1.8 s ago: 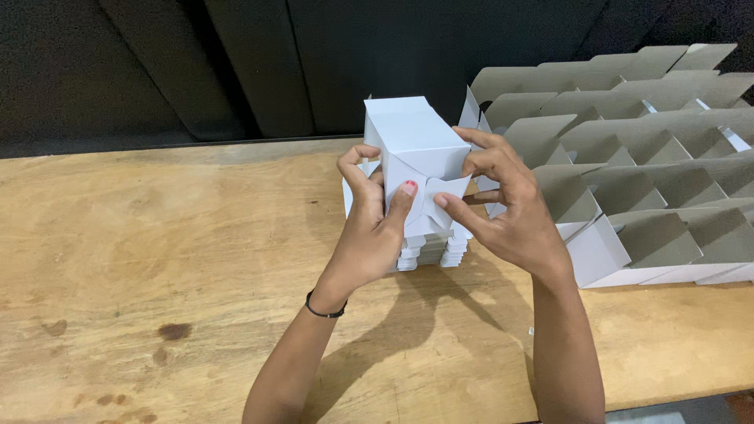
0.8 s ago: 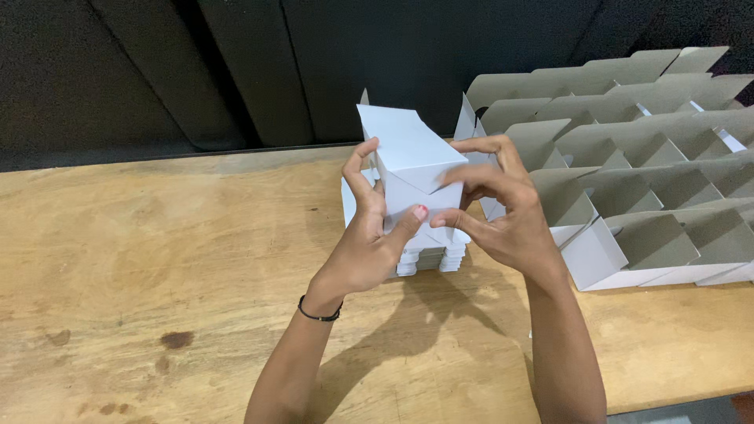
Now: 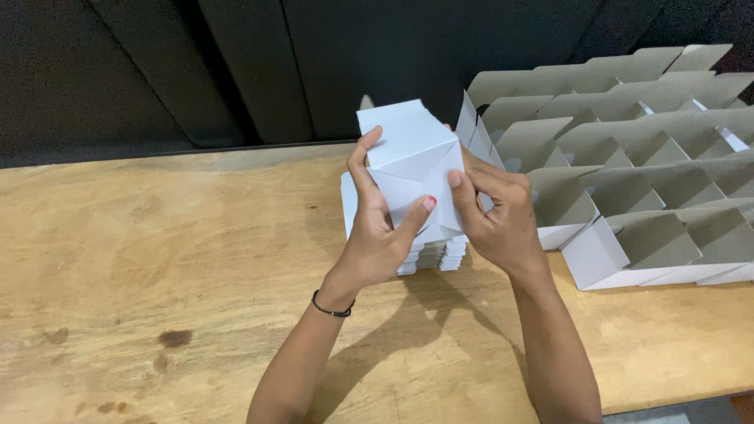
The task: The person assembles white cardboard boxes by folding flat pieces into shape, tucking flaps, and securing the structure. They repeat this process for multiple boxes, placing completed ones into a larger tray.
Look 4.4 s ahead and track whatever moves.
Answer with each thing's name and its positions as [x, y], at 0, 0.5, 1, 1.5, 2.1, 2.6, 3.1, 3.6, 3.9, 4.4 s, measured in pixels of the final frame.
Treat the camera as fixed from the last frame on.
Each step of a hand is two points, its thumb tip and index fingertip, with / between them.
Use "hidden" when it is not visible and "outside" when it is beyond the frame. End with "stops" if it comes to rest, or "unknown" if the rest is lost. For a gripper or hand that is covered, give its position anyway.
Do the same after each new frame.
white cardboard box with oval window: [415, 170] [418, 162] [411, 158] [419, 162] [429, 158] [439, 168] [416, 129] [498, 153] [425, 182] [415, 188]
left hand: [432, 199]/[382, 133] [432, 194]/[377, 127] [425, 188]/[369, 125] [422, 189]/[375, 126] [450, 212]/[403, 142] [456, 219]/[422, 153] [436, 211]/[391, 155] [442, 238]/[367, 115] [393, 252]/[392, 130] [372, 250]/[391, 134]
right hand: [453, 174]/[443, 184] [435, 193]/[456, 119] [443, 188]/[448, 116] [435, 213]/[468, 117] [481, 178]/[494, 110] [499, 177]/[485, 104] [532, 159]/[478, 120] [498, 212]/[483, 178] [430, 270]/[465, 142] [461, 210]/[454, 208]

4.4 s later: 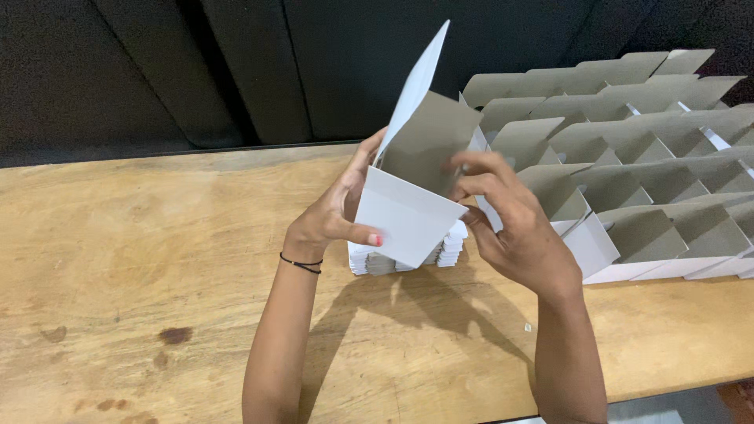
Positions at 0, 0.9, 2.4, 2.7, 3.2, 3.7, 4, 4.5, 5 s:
white cardboard box with oval window: [417, 179] [553, 208] [573, 240] [571, 239] [573, 243] stops
white cardboard box with oval window: hidden [402, 203] [402, 203] [402, 203] [402, 203] [402, 203] [402, 203] [380, 190] [381, 192]
stack of flat white box blanks: [401, 241] [401, 241] [401, 241] [401, 241] [401, 241] [401, 241] [401, 241] [418, 204] [411, 202]
batch of open assembled white boxes: [619, 167] [619, 167] [619, 167] [619, 167] [619, 167] [619, 167] [619, 167] [619, 167] [707, 162]
left hand: [375, 239]/[392, 129] [524, 257]/[494, 195] [542, 287]/[499, 226] [543, 287]/[506, 226] [549, 296]/[504, 225] [486, 194]/[475, 180] [467, 174]/[460, 163] [457, 149]/[452, 139] [472, 133]/[464, 123]
right hand: [460, 199]/[454, 198] [545, 245]/[546, 238] [596, 290]/[667, 255] [590, 282]/[644, 248] [589, 291]/[661, 272] [559, 299]/[567, 295] [487, 313]/[487, 270] [493, 259]/[510, 232] [499, 241]/[511, 217]

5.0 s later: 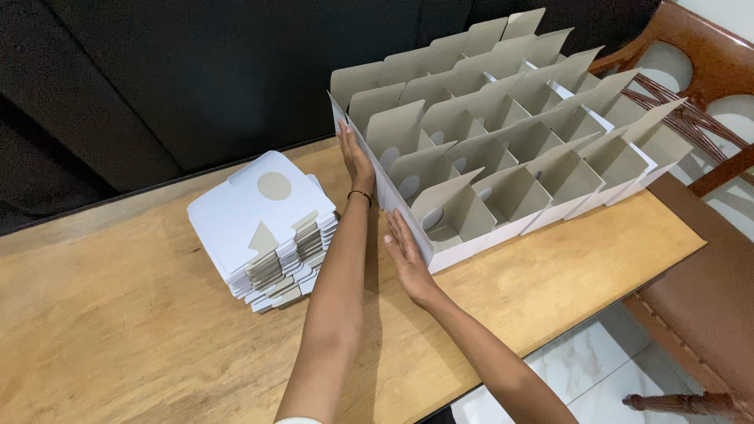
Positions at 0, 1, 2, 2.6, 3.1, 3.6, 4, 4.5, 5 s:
stack of flat white box blanks: [267, 232] [264, 232] [268, 229] [264, 227] [264, 227] [264, 227] [264, 227] [264, 227] [286, 240]
batch of open assembled white boxes: [502, 137] [504, 135] [505, 130] [500, 128] [501, 127] [502, 128] [501, 131] [487, 147] [487, 147]
left hand: [348, 129]/[341, 119] [352, 128]/[343, 119] [362, 130]/[351, 122] [361, 127]/[348, 120] [361, 129]/[349, 120] [363, 138]/[350, 123] [363, 136]/[349, 122] [329, 98]/[317, 86] [259, 145]/[262, 135]
right hand: [387, 236]/[396, 208] [387, 233]/[396, 208] [393, 227]/[402, 203] [393, 227]/[402, 203] [391, 227]/[402, 203] [391, 227]/[401, 202] [389, 226]/[400, 202] [380, 221]/[388, 196] [313, 207]/[316, 187]

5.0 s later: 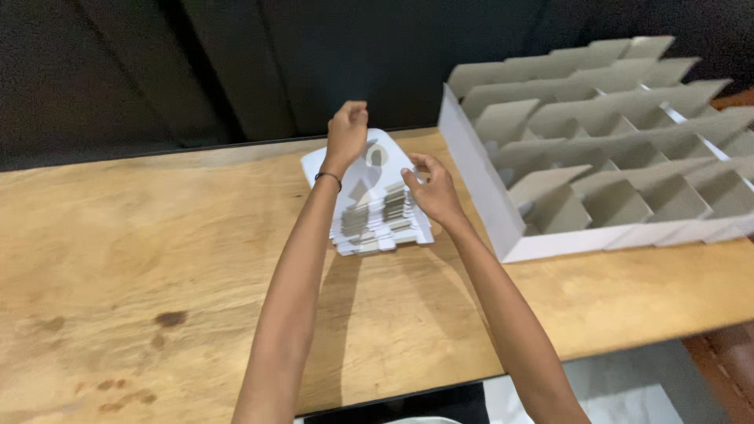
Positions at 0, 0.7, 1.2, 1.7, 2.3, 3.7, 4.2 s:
white cardboard box with oval window: [363, 171] [344, 184] [348, 183] [352, 191] [354, 193] [373, 129] [362, 82]
stack of flat white box blanks: [371, 196] [349, 207] [350, 201] [354, 201] [357, 202] [363, 212] [363, 212]
left hand: [362, 107]/[365, 99] [359, 161]/[342, 148] [366, 156]/[351, 142] [360, 136]/[337, 125] [358, 140]/[347, 141] [318, 124]/[292, 113] [350, 96]/[343, 112]
right hand: [402, 170]/[406, 153] [384, 267]/[363, 192] [392, 254]/[368, 193] [390, 253]/[371, 194] [391, 249]/[368, 196] [422, 126]/[416, 145] [373, 109]/[389, 73]

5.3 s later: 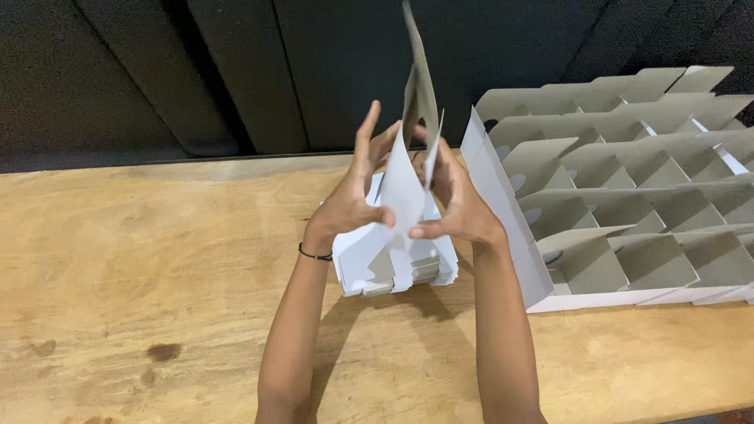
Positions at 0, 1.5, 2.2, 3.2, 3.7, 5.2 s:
white cardboard box with oval window: [410, 165] [412, 153] [407, 137] [392, 137] [378, 149] [374, 126]
left hand: [392, 245]/[381, 105] [331, 129]/[349, 162] [323, 122]/[339, 155] [388, 136]/[325, 92] [360, 111]/[386, 113] [374, 147]/[331, 94]
right hand: [398, 239]/[415, 119] [474, 128]/[466, 148] [471, 135]/[455, 161] [441, 150]/[407, 134] [401, 211]/[394, 154] [411, 166]/[460, 124]

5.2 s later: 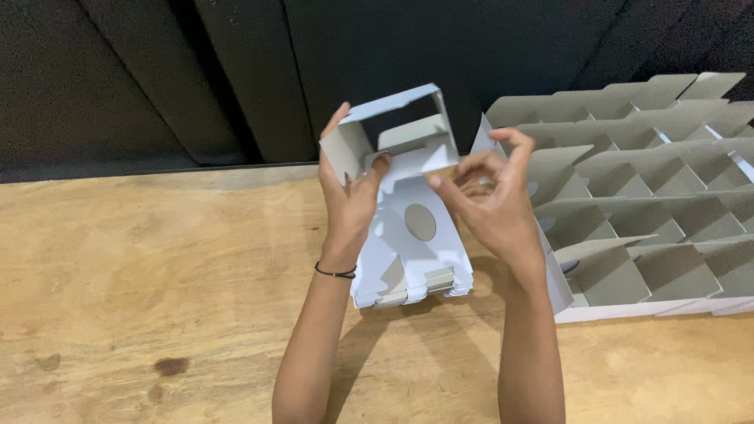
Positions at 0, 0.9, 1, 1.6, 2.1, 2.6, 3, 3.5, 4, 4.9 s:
white cardboard box with oval window: [390, 137] [438, 122] [434, 124] [423, 105] [418, 106] [417, 105] [414, 109] [413, 114] [410, 113] [415, 108]
left hand: [390, 158]/[347, 105] [414, 159]/[423, 148] [413, 158]/[423, 149] [409, 138]/[415, 131] [404, 135]/[410, 137] [402, 131]/[404, 134] [391, 126]/[391, 132] [383, 132]/[386, 132] [377, 132]/[381, 133] [382, 137]/[386, 135]
right hand: [431, 178]/[480, 134] [442, 160]/[440, 155] [445, 163]/[445, 157] [428, 144]/[428, 139] [420, 141]/[419, 140] [428, 131]/[428, 131] [430, 133]/[434, 128] [438, 133]/[442, 133] [445, 131]/[443, 131] [455, 129]/[452, 131]

